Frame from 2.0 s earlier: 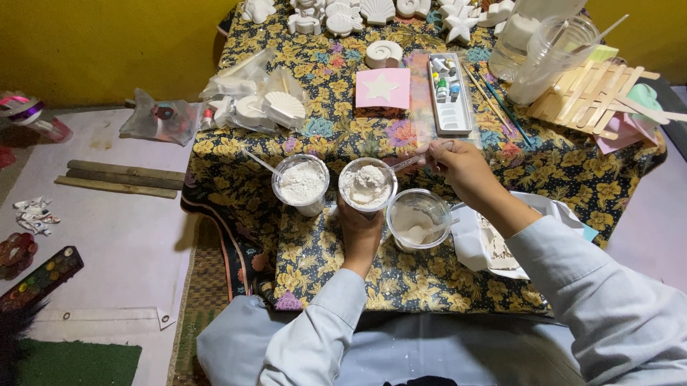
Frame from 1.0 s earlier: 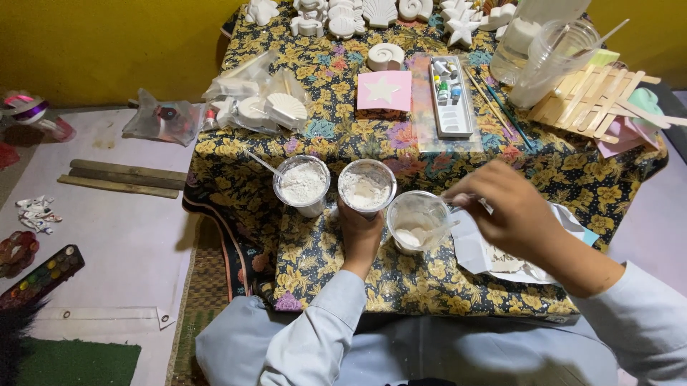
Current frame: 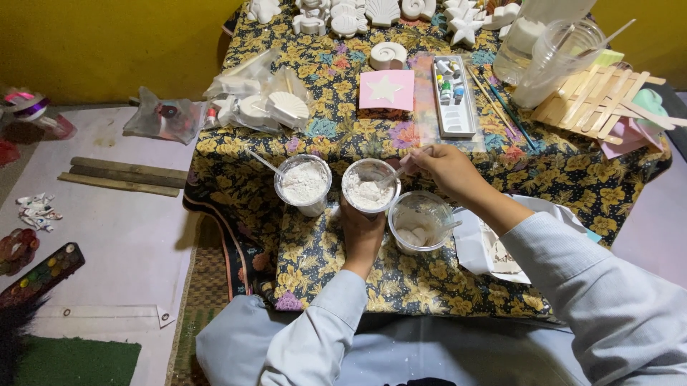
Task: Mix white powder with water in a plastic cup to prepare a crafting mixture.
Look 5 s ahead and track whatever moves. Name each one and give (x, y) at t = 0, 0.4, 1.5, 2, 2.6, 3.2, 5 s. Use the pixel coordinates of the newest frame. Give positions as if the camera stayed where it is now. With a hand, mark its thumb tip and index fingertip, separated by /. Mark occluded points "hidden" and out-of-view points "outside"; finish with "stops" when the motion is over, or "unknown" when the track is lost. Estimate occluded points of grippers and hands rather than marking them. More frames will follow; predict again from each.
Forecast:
clear plastic water bottle: (530, 32) (530, 32) (530, 32) (530, 32) (530, 32) (530, 32) outside
clear plastic spoon: (395, 175) (399, 170) (446, 204) (382, 180) (397, 177) (402, 171) (390, 164)
right hand: (410, 152)/(403, 166) (422, 149)/(413, 163) (465, 196)/(461, 197) (401, 178)/(394, 174) (411, 157)/(403, 167) (431, 149)/(422, 158) outside

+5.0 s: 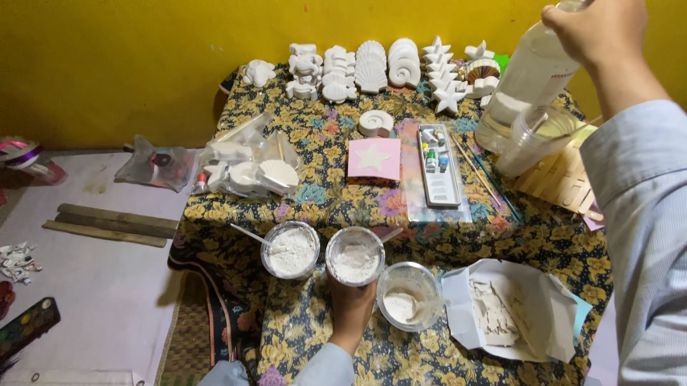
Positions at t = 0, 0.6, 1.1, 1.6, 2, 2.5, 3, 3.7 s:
clear plastic water bottle: (528, 80) (544, 195) (568, 370) outside (502, 384) (525, 350) (519, 332) (522, 329)
left hand: (375, 277)/(340, 253) (371, 284)/(327, 261) (381, 375)/(350, 339) outside/(469, 361) outside/(499, 361) (419, 350)/(388, 324) (417, 318)/(379, 285) (419, 320)/(381, 286)

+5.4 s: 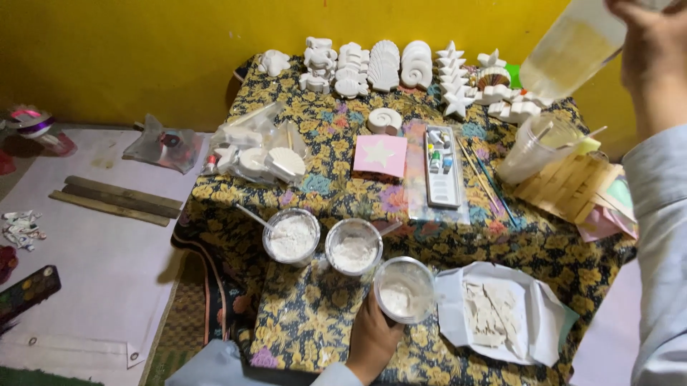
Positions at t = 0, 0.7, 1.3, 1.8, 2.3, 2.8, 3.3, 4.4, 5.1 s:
clear plastic water bottle: (580, 43) (541, 76) (535, 81) (546, 100) stops
clear plastic mixing cup: (404, 291) (406, 292) (407, 284) (410, 281) (427, 300) (433, 299) (434, 297) (439, 284) (440, 270)
clear plastic stirring spoon: (427, 299) (427, 299) (427, 299) (427, 299) (443, 321) (451, 316) (450, 319) (448, 299) (450, 280)
left hand: (407, 319)/(374, 279) (410, 320)/(373, 281) (407, 315)/(376, 272) (413, 306)/(382, 270) (431, 320)/(399, 279) (434, 316)/(408, 278) (431, 312)/(408, 276) (442, 310)/(420, 262) (441, 309)/(424, 251)
right hand: (600, 1)/outside (548, 73)/(576, 28) (544, 94)/(566, 34) (585, 146)/(584, 128) (438, 318)/(432, 306) (456, 313)/(445, 311) (449, 312)/(447, 314) (446, 284)/(439, 288) (448, 266)/(449, 273)

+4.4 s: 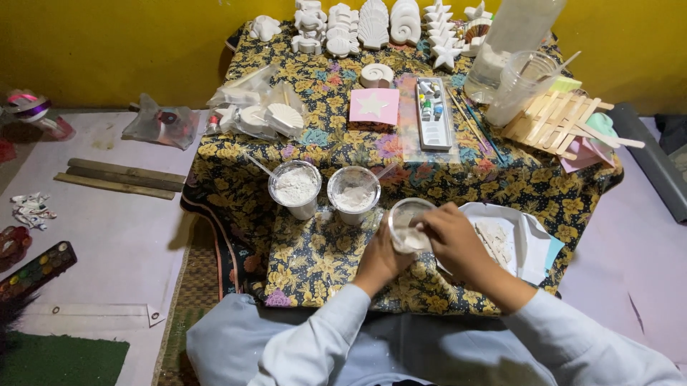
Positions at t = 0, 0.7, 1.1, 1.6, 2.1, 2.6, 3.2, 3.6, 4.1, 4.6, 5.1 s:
clear plastic stirring spoon: (413, 226) (415, 211) (415, 211) (415, 218) (413, 210) (414, 221) (415, 210) (417, 212) (425, 222) (419, 231) (416, 226)
right hand: (419, 226)/(414, 230) (422, 210)/(424, 217) (418, 210)/(419, 218) (418, 217)/(421, 224) (417, 209)/(418, 216) (418, 217)/(422, 229) (422, 216)/(421, 223) (418, 213)/(423, 226) (427, 221)/(428, 233) (420, 234)/(418, 241) (418, 225)/(414, 226)

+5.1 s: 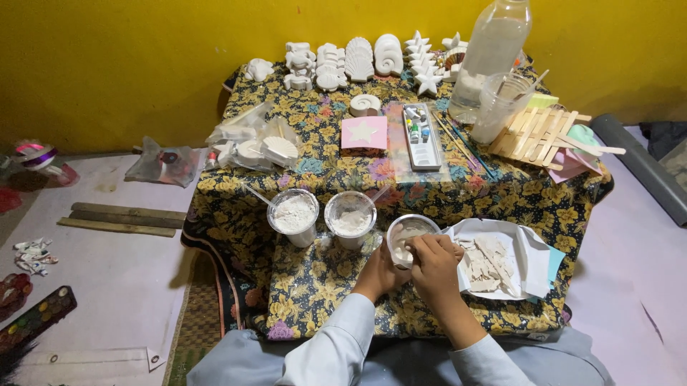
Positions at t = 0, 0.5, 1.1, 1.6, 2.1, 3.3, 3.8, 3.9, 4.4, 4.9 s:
clear plastic stirring spoon: (407, 247) (407, 243) (406, 232) (397, 233) (404, 237) (402, 246) (403, 234) stops
right hand: (410, 246)/(407, 247) (409, 246)/(412, 250) (407, 234)/(411, 240) (403, 234)/(403, 244) (406, 237)/(408, 247) (408, 243)/(409, 252) (404, 238)/(406, 244) stops

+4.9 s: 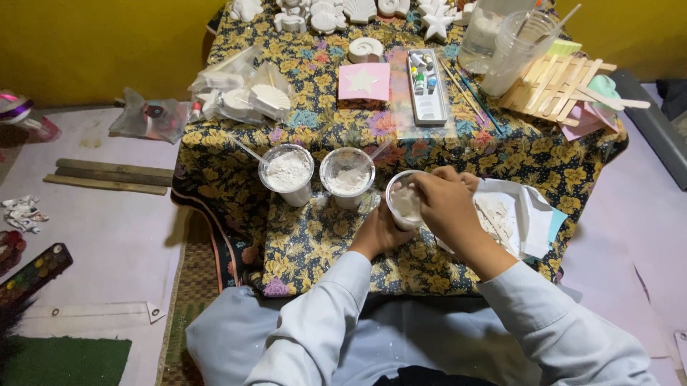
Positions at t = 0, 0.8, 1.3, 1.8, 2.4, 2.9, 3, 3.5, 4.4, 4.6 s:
clear plastic mixing cup: (409, 199) (412, 199) (413, 198) (421, 212) (422, 218) (425, 215) (424, 213) (419, 200) (415, 209) (414, 210)
clear plastic spoon: (375, 154) (375, 154) (375, 154) (375, 154) (375, 154) (375, 154) (375, 154) (375, 154) (356, 164) (355, 162)
clear plastic stirring spoon: (410, 187) (414, 193) (415, 204) (433, 204) (424, 220) (428, 217) (425, 215) (424, 201) hidden hidden
right hand: (415, 190)/(412, 191) (418, 195)/(417, 198) (421, 203)/(420, 212) (448, 201)/(439, 201) (437, 228)/(427, 226) (442, 221)/(436, 222) (437, 223)/(430, 223) (430, 202)/(429, 210) (362, 156)/(361, 153) (366, 151)/(362, 149)

